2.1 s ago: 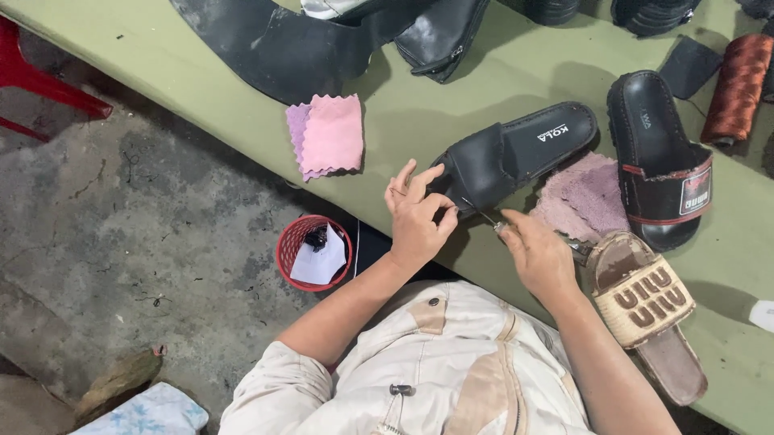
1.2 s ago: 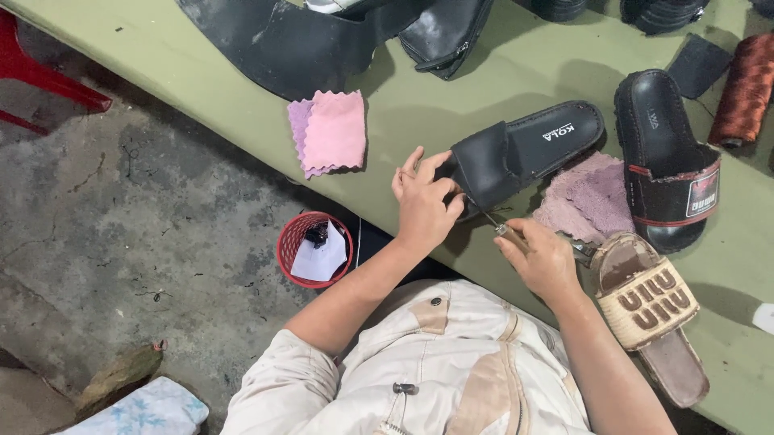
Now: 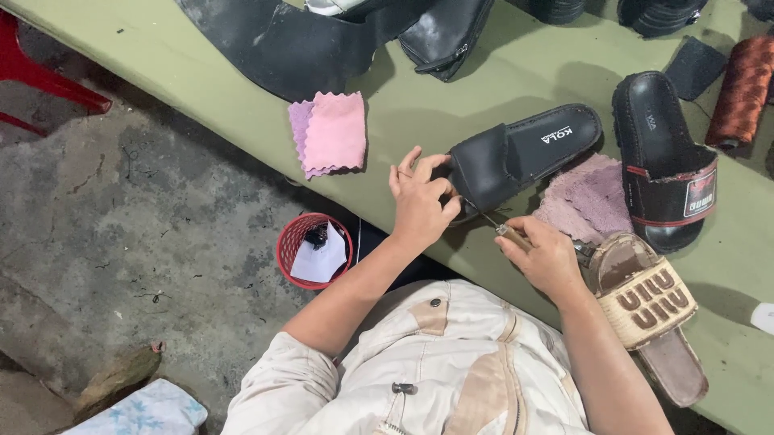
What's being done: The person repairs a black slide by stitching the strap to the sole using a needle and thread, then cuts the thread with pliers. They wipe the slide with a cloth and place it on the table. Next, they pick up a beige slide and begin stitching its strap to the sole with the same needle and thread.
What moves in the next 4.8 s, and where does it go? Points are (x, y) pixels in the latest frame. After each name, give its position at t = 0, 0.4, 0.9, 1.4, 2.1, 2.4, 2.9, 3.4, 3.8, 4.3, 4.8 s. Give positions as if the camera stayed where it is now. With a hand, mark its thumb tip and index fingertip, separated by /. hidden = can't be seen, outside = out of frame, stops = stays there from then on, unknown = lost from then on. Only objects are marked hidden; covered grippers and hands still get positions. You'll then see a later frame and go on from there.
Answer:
black KOLA slide: (515, 157) (517, 158) (518, 158) (518, 157) (512, 152) (515, 152) (511, 151) (506, 145) (511, 145) (509, 143) (514, 137)
wooden-handled stitching awl: (509, 234) (509, 235) (509, 234) (492, 222) hidden hidden hidden hidden (513, 224) (527, 203) (517, 226)
left hand: (457, 198)/(450, 201) (465, 196)/(459, 199) (459, 208)/(451, 213) (458, 210)/(450, 210) (461, 216)/(451, 214) (484, 226)/(455, 215) (482, 224)/(452, 213) (469, 215)/(443, 204) (473, 214)/(446, 200) (471, 211)/(444, 201) (475, 207)/(448, 197)
right hand: (500, 240)/(509, 227) (500, 239)/(509, 226) (500, 240)/(510, 228) (492, 235)/(498, 217) (492, 227)/(511, 229) (491, 227)/(504, 225) (502, 229)/(510, 228) (540, 249)/(534, 219) (481, 224)/(496, 216) (505, 209)/(510, 210) (506, 237)/(514, 220)

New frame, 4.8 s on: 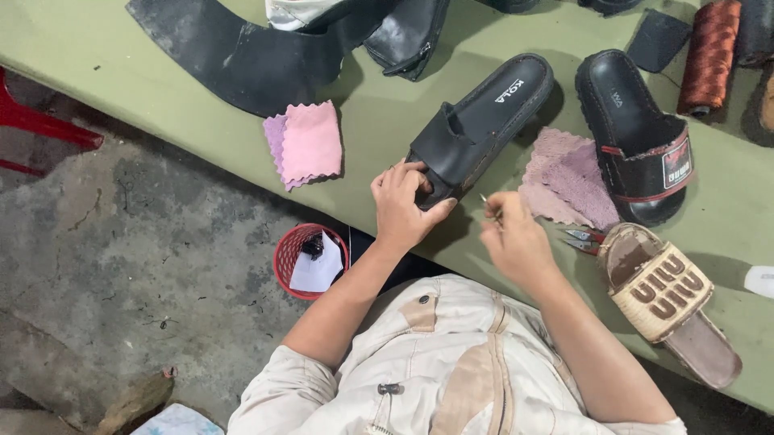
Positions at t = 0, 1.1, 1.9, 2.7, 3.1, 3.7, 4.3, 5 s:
black KOLA slide: (479, 128) (474, 130) (475, 128) (473, 138) (473, 138) (474, 135) (474, 129) (507, 91)
wooden-handled stitching awl: (496, 215) (493, 229) (503, 235) (570, 222) (546, 235) (510, 254) (535, 256) (535, 256)
red thread snips: (588, 242) (588, 242) (588, 242) (588, 242) (588, 242) (588, 242) (588, 242) (606, 225)
length of brown thread: hidden hidden hidden (411, 181) (366, 178) stops
left hand: (452, 201)/(425, 193) (435, 189)/(433, 198) (440, 181)/(440, 190) (361, 168)/(353, 176) (266, 159)/(259, 173) (446, 209)/(441, 186) (441, 192)/(440, 198) (458, 147)/(453, 155)
right hand: (486, 227)/(492, 210) (469, 198)/(468, 205) (465, 203)/(475, 206) (545, 218)/(550, 215) (533, 247)/(529, 236) (512, 257)/(513, 235) (597, 316)/(598, 268) (602, 264)/(599, 229)

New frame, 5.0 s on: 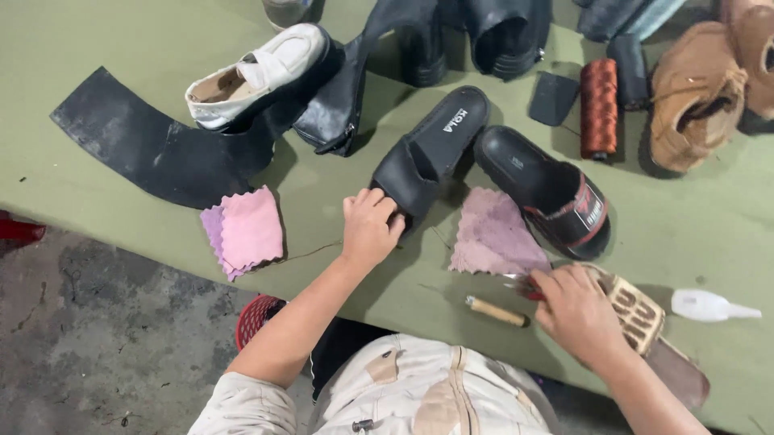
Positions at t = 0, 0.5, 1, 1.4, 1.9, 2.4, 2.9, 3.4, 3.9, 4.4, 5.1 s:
black KOLA slide: (428, 158) (433, 140) (426, 139) (426, 138) (429, 139) (429, 141) (431, 141) (429, 138) (408, 156) stops
red thread snips: (527, 285) (445, 259) (445, 242) (447, 241) (444, 237) (440, 236) (436, 228) (435, 230) (511, 231) (500, 241) (411, 232)
left hand: (394, 213)/(390, 221) (404, 216)/(402, 221) (405, 218)/(401, 223) (404, 218)/(402, 226) (405, 220)/(403, 227) (402, 220)/(401, 227) (401, 222)/(399, 227) (397, 218)/(396, 225) (406, 238)/(406, 224) (415, 233)/(411, 238) (369, 238)/(373, 242)
right hand: (545, 304)/(536, 272) (449, 267)/(433, 260) (450, 249)/(437, 247) (450, 246)/(439, 244) (445, 240)/(435, 241) (444, 241)/(433, 242) (442, 230)/(435, 246) (445, 235)/(435, 246) (526, 226)/(497, 227) (506, 228)/(483, 230) (403, 211)/(417, 245)

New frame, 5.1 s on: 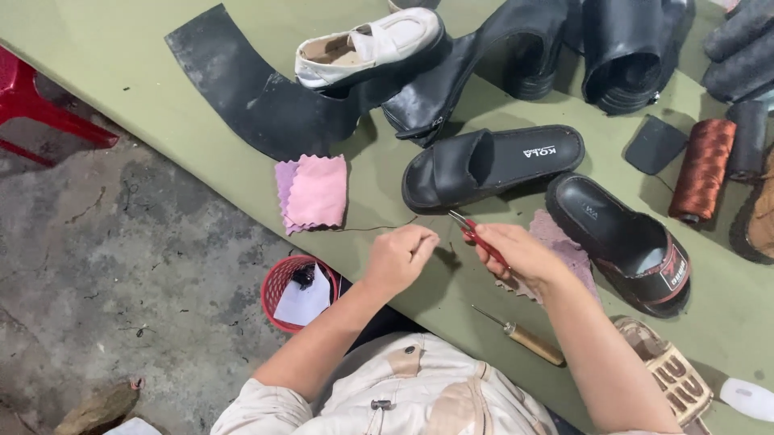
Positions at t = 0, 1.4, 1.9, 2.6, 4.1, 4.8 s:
red thread snips: (483, 242) (458, 226) (459, 227) (459, 229) (457, 232) (602, 307)
left hand: (432, 235)/(434, 240) (432, 217)/(429, 227) (432, 224)/(432, 231) (430, 223)/(430, 229) (432, 228)/(433, 229) (306, 226)/(306, 226)
right hand: (475, 219)/(478, 255) (464, 224)/(456, 231) (462, 225)/(455, 230) (464, 228)/(457, 229) (460, 229)/(456, 231) (600, 315)/(603, 290)

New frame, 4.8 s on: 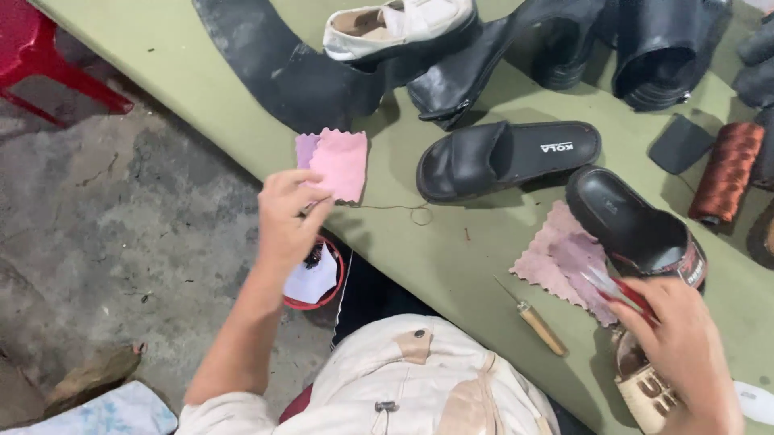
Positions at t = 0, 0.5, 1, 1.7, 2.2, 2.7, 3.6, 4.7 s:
black KOLA slide: (505, 158) (505, 158) (505, 158) (523, 158) (527, 157) (515, 172) (510, 185) (496, 172)
red thread snips: (626, 295) (661, 314) (709, 344) stops
mauve wiping cloth: (565, 261) (565, 261) (608, 243) (567, 133) (591, 152) (611, 122) (536, 136) (493, 193)
left hand: (330, 196)/(330, 197) (300, 283)/(296, 280) (378, 295)/(391, 289) (489, 201)/(483, 128) (494, 200)/(482, 123) (455, 188)/(437, 158) (451, 195)/(445, 185) (438, 184)/(430, 155)
right hand: (616, 308)/(621, 284) (643, 318)/(658, 294) (621, 266)/(623, 257) (573, 152)/(572, 144) (610, 142)/(604, 125) (607, 137)/(622, 130) (530, 168)/(514, 156) (495, 231)/(484, 224)

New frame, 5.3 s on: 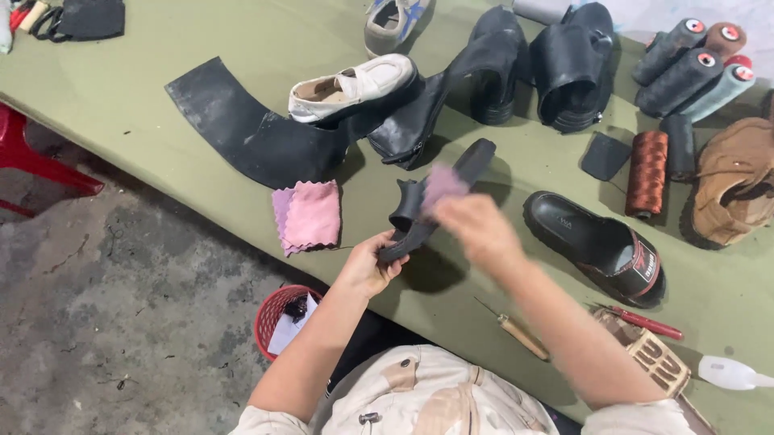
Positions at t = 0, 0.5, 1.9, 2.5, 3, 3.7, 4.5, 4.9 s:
black KOLA slide: (433, 202) (439, 211) (440, 178) stops
mauve wiping cloth: (444, 190) (467, 182) (507, 316) (507, 316) (507, 316) (651, 401) (714, 432) (673, 376)
black slide with red-trimmed strap: (596, 248) (596, 248) (596, 248) (649, 235) (615, 257) (627, 260) stops
beige slide with brown lettering: (654, 366) (654, 366) (654, 366) (654, 366) (654, 366) (654, 366) (661, 393) (608, 305)
length of brown thread: (373, 244) (373, 244) (373, 244) (373, 244) (373, 244) (373, 244) (392, 246) (389, 246)
left hand: (392, 246)/(401, 234) (392, 246)/(395, 231) (493, 252)/(500, 221) (487, 272)/(491, 238) (375, 270)/(382, 264) (365, 264)/(370, 260) (378, 254)/(382, 251) (369, 246)/(373, 246)
right hand: (450, 226)/(436, 216) (477, 212)/(457, 197) (614, 267)/(682, 248) (683, 267)/(708, 246) (622, 280)/(681, 255) (664, 375)/(667, 381) (711, 427)/(718, 386) (671, 376)/(659, 305)

